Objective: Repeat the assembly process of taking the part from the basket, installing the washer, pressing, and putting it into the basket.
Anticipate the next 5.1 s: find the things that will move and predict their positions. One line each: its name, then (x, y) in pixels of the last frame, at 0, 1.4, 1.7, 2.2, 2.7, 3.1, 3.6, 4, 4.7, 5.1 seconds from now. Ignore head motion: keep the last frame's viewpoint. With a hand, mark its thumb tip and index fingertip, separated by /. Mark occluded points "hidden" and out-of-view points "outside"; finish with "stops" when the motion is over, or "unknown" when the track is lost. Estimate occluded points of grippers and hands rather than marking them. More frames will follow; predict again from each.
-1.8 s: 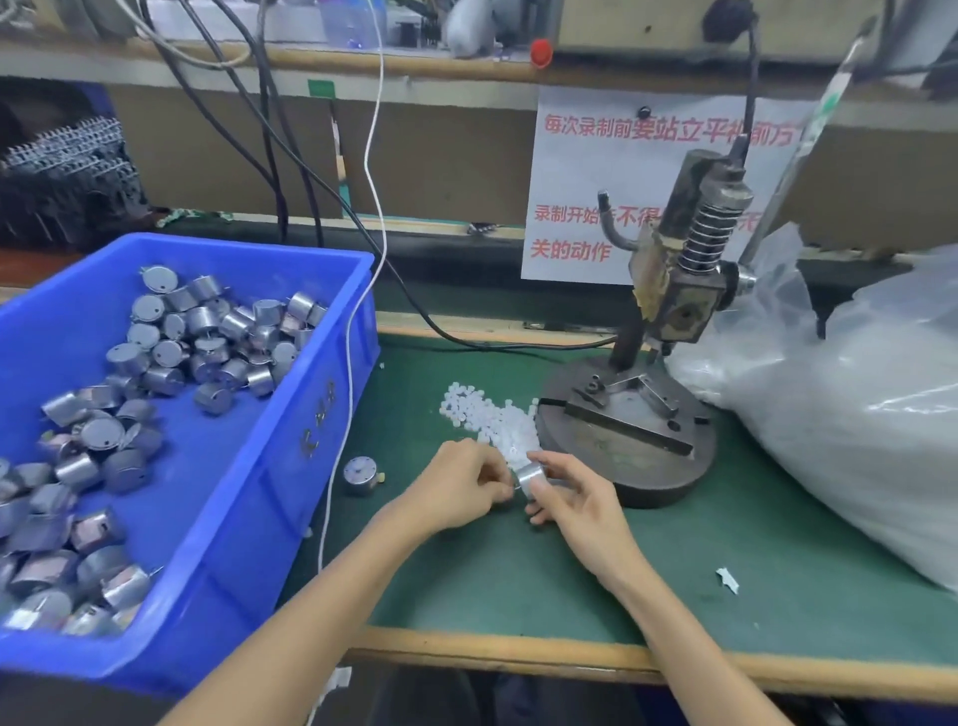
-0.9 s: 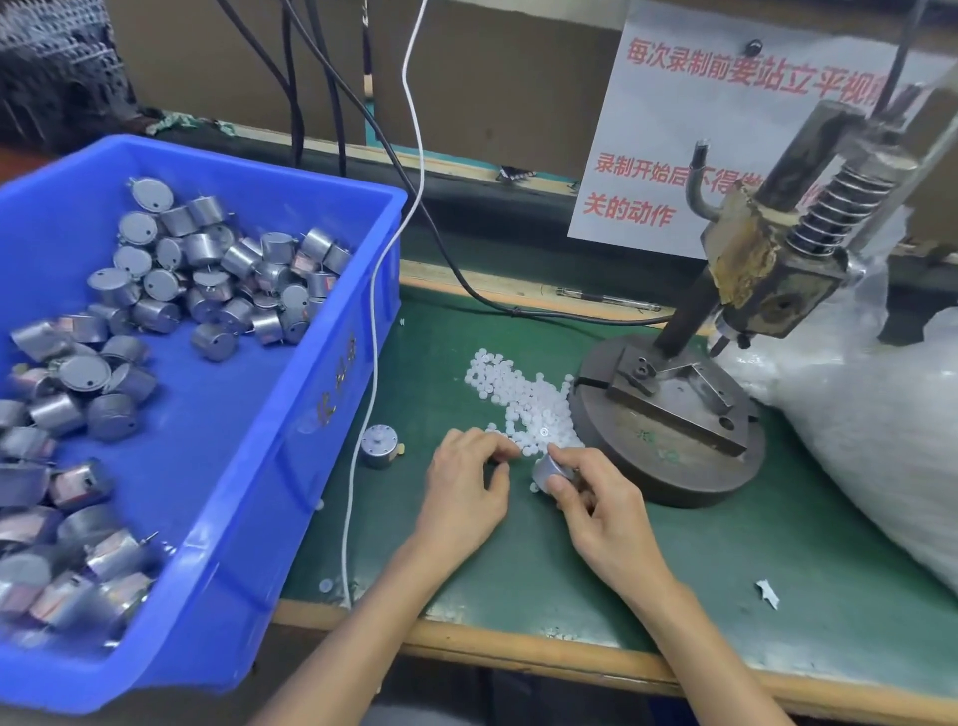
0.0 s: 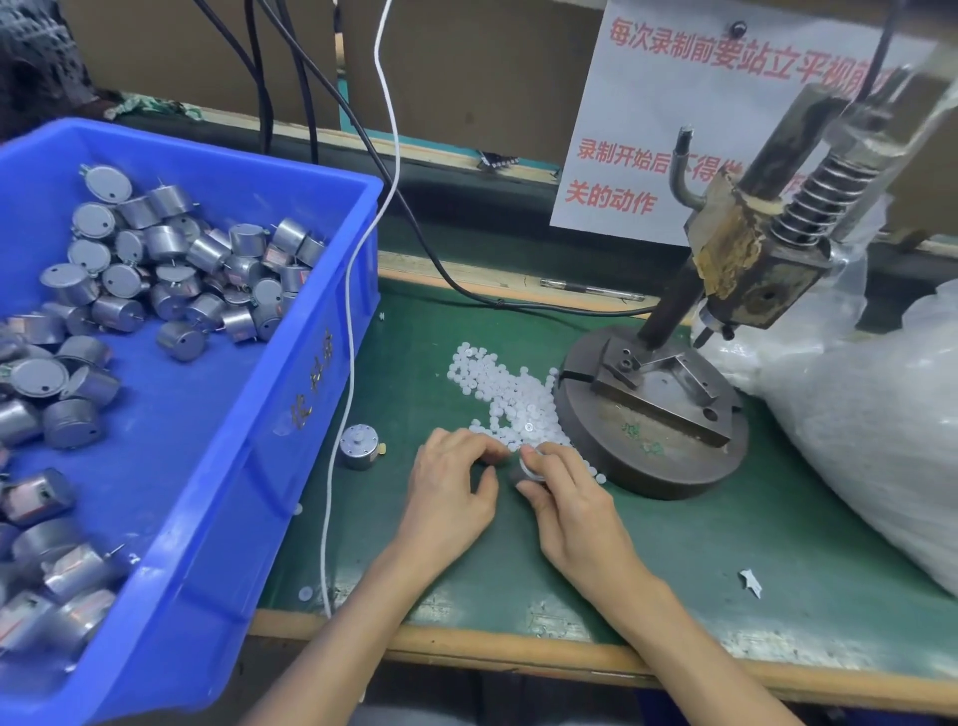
small silver cylindrical motor: (533, 467) (677, 369) (679, 372) (675, 371) (688, 416) (907, 653) outside hidden hidden hidden
metal press lever with green and white tape: (903, 157) (942, 100) outside (945, 112) stops
left hand: (488, 467)/(509, 453) (695, 384)/(675, 358) (694, 384)/(679, 356) (692, 384)/(678, 352) (694, 435)/(700, 402) (919, 679)/(948, 660) outside outside (641, 467)/(657, 489) (287, 388)/(288, 404)
right hand: (526, 480)/(521, 456) outside/(944, 66) outside (838, 294)/(865, 248) (704, 428)/(699, 414) (890, 627)/(885, 626) outside outside (712, 452)/(739, 475) (280, 305)/(264, 314)

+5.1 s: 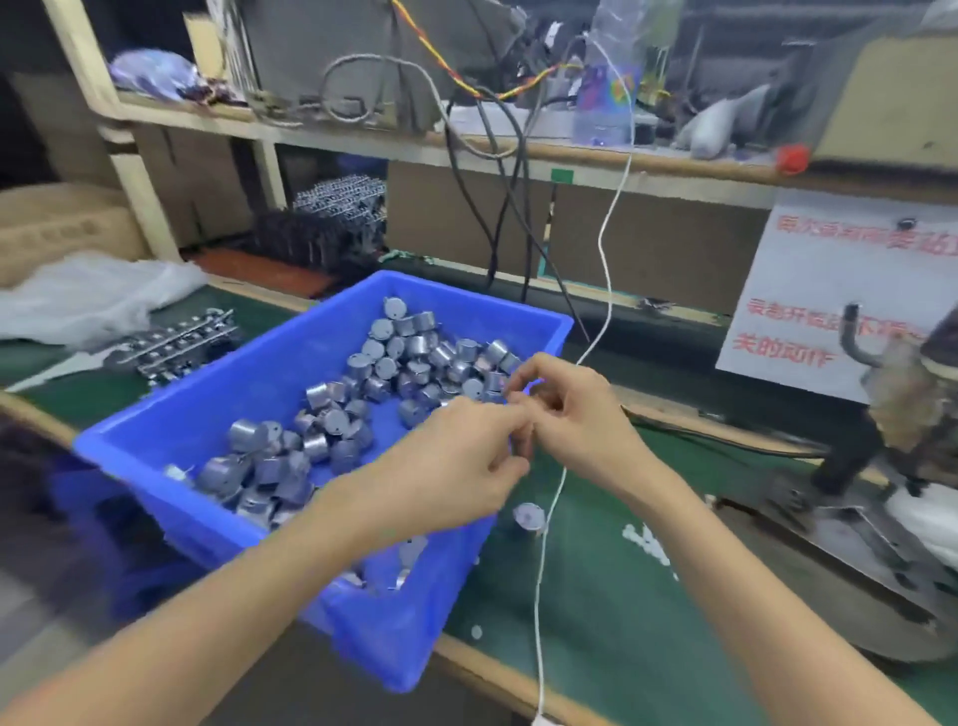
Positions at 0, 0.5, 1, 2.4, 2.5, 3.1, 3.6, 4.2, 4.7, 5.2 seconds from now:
small silver cylindrical motor: hidden hidden (462, 349) (711, 593) (707, 590) (683, 583) (671, 574) (673, 576) (841, 539) (844, 521)
left hand: (520, 452)/(522, 462) (461, 470)/(473, 456) (485, 353)/(457, 389) (681, 581)/(666, 588) (665, 562)/(665, 579) (654, 568)/(660, 567) (634, 569)/(654, 556) (645, 589)/(684, 541) (849, 554)/(838, 513) (858, 534)/(843, 496)
right hand: (516, 398)/(509, 402) (461, 378)/(453, 387) (485, 389)/(465, 347) (706, 600)/(713, 575) (704, 595)/(707, 570) (679, 584)/(679, 562) (662, 595)/(650, 549) (674, 575)/(667, 563) (870, 574)/(859, 563) outside

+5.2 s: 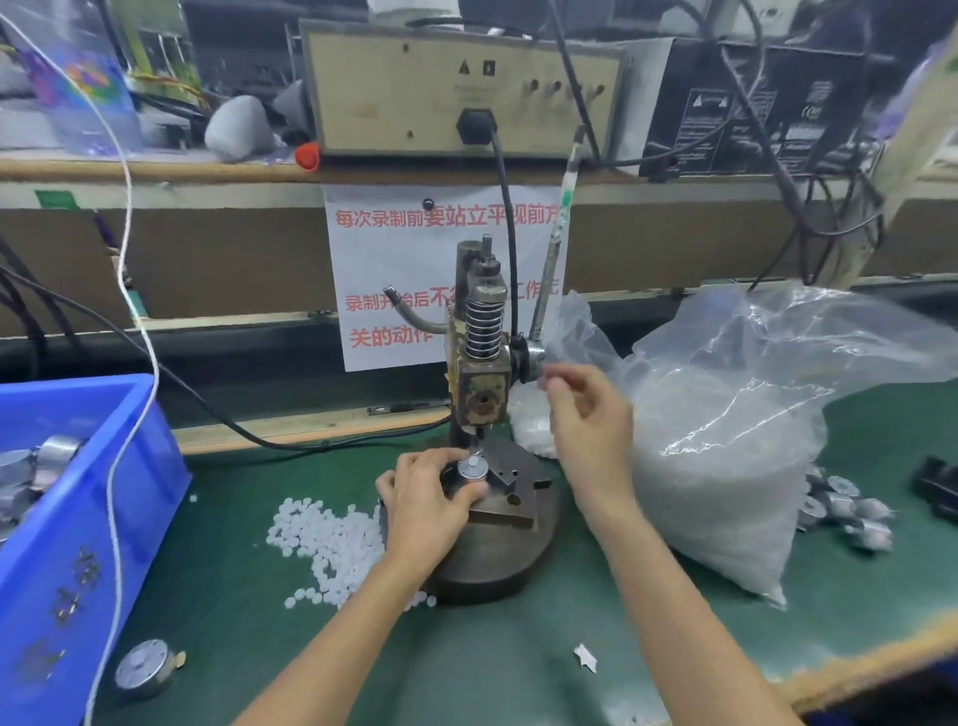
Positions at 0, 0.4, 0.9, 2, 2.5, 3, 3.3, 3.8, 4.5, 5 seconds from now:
small silver cylindrical motor: (473, 470) (473, 469) (474, 469) outside outside hidden hidden hidden hidden hidden
metal press lever with green and white tape: (558, 235) (608, 284) (588, 249) (546, 265) stops
left hand: (483, 477)/(468, 449) (485, 475)/(467, 448) (482, 475)/(467, 448) outside outside outside (656, 595)/(665, 602) (106, 469)/(132, 471) outside/(11, 609) (128, 463)/(138, 422)
right hand: (549, 382)/(536, 367) (562, 290)/(573, 299) (541, 319)/(573, 264) outside outside outside (719, 543)/(716, 566) (202, 461)/(208, 484) outside (117, 452)/(134, 452)

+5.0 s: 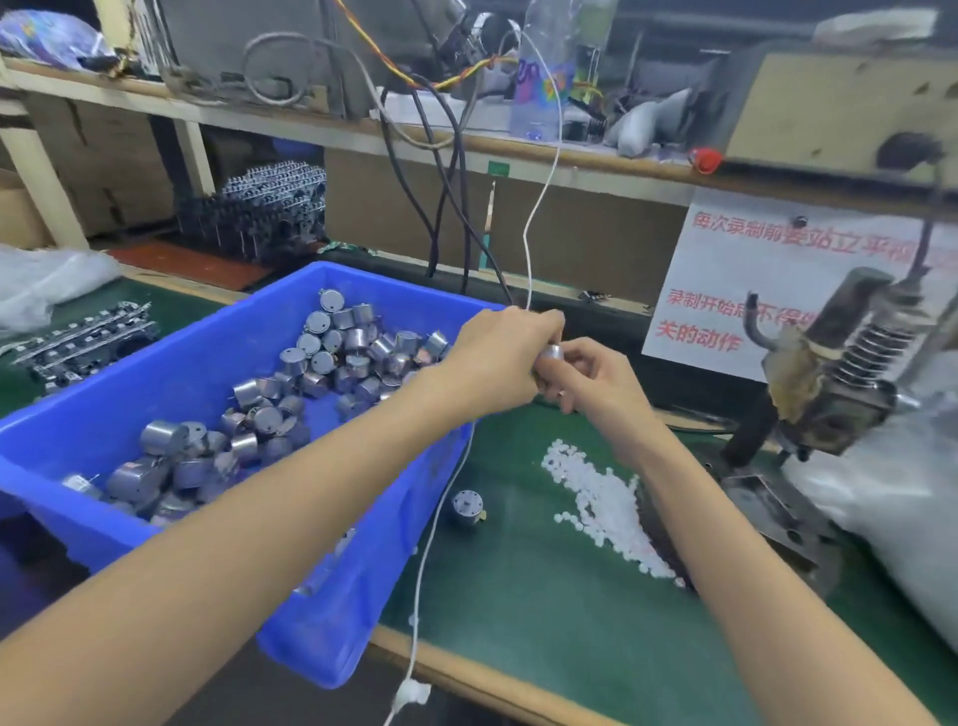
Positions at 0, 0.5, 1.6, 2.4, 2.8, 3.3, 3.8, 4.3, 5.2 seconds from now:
small silver cylindrical motor: (549, 356) (632, 542) (610, 555) (627, 544) (735, 517) (755, 490) (756, 488) (756, 489) outside
metal press lever with green and white tape: (931, 344) (931, 344) (931, 344) (931, 344) (931, 344) (931, 344) outside outside outside
left hand: (537, 365)/(550, 339) (575, 531)/(565, 522) (562, 520)/(576, 531) (581, 573)/(622, 536) (755, 537)/(742, 500) (777, 500)/(755, 464) (776, 499)/(753, 467) (776, 501)/(753, 467) outside
right hand: (535, 354)/(537, 358) (615, 546)/(628, 523) (607, 562)/(604, 542) (627, 539)/(611, 532) (767, 548)/(747, 545) (843, 538)/(826, 521) outside outside outside

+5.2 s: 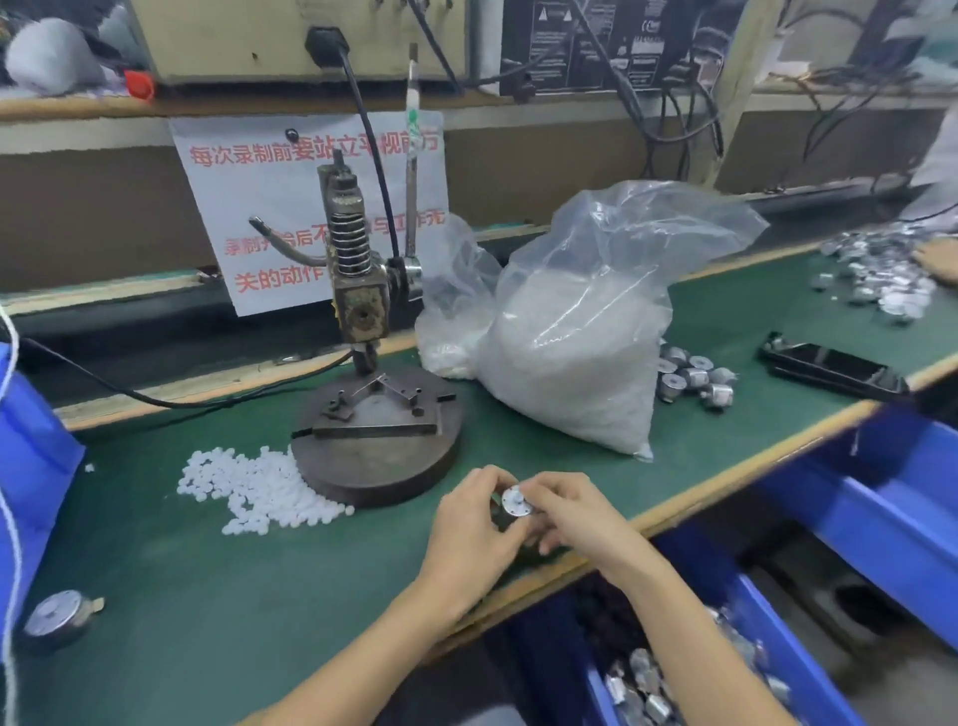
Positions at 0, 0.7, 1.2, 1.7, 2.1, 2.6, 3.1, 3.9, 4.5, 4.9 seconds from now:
small silver cylindrical motor: (516, 501) (689, 646) hidden hidden hidden hidden hidden hidden hidden hidden
small silver cylindrical motor: hidden hidden hidden hidden hidden hidden hidden outside (295, 522) (293, 525)
left hand: (536, 512)/(521, 496) (657, 669)/(669, 659) (659, 615)/(670, 592) (413, 472)/(425, 448) (55, 453)/(61, 419) outside outside outside (236, 526)/(234, 525) (286, 568)/(282, 570)
right hand: (520, 488)/(507, 504) (684, 647)/(686, 632) (711, 581)/(701, 563) (432, 439)/(415, 433) (90, 425)/(53, 427) outside outside outside (289, 533)/(288, 508) (297, 529)/(288, 519)

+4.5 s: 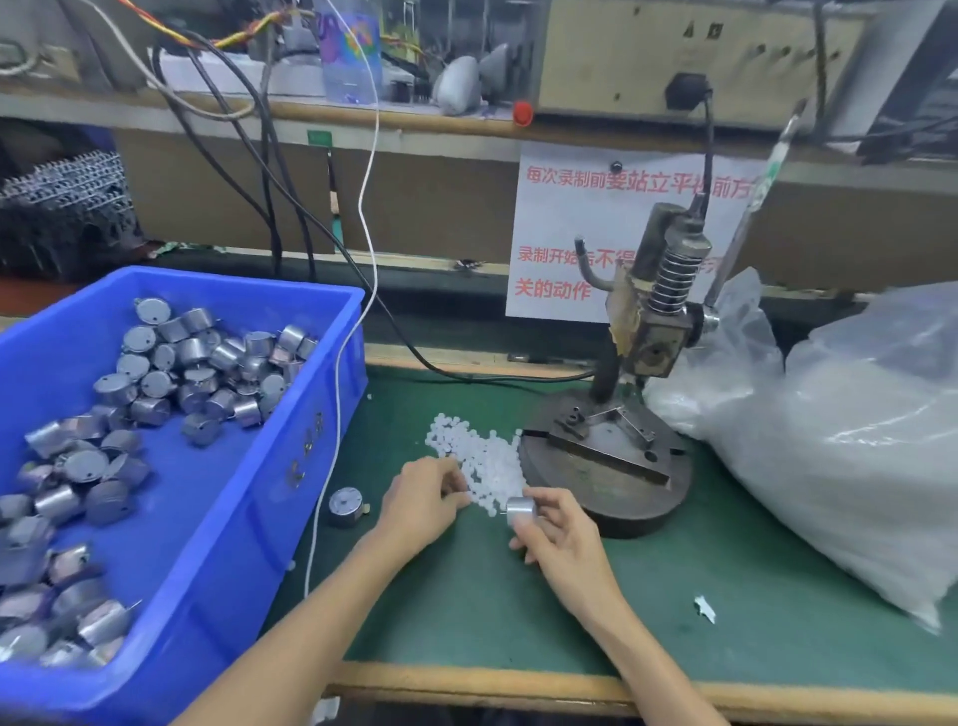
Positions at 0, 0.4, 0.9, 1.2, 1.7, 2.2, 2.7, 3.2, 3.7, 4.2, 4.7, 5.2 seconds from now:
small silver cylindrical motor: (521, 512) (518, 514) (504, 526) (500, 528) (493, 529) (488, 531) (613, 448) (614, 420) (615, 418) (614, 419) (634, 454) outside
metal press lever with green and white tape: (756, 202) (756, 202) (756, 202) (756, 202) (756, 202) (756, 202) (756, 202) (756, 202) (819, 261) (791, 213) (748, 221) (748, 221)
left hand: (465, 491)/(464, 490) (500, 548)/(499, 549) (501, 568)/(497, 500) (495, 567)/(498, 501) (485, 568)/(495, 503) (484, 562)/(491, 519) (627, 452)/(622, 426) (625, 424)/(621, 401) (626, 424)/(614, 405) (626, 424)/(614, 407) (654, 472)/(640, 443) outside
right hand: (514, 520)/(518, 497) (519, 519)/(516, 507) (504, 530)/(500, 519) (498, 541)/(491, 524) (495, 549)/(487, 526) (491, 547)/(482, 529) (618, 452)/(608, 442) (668, 443)/(660, 418) (796, 232)/(814, 256) (777, 221)/(794, 183) (676, 474)/(665, 465) outside

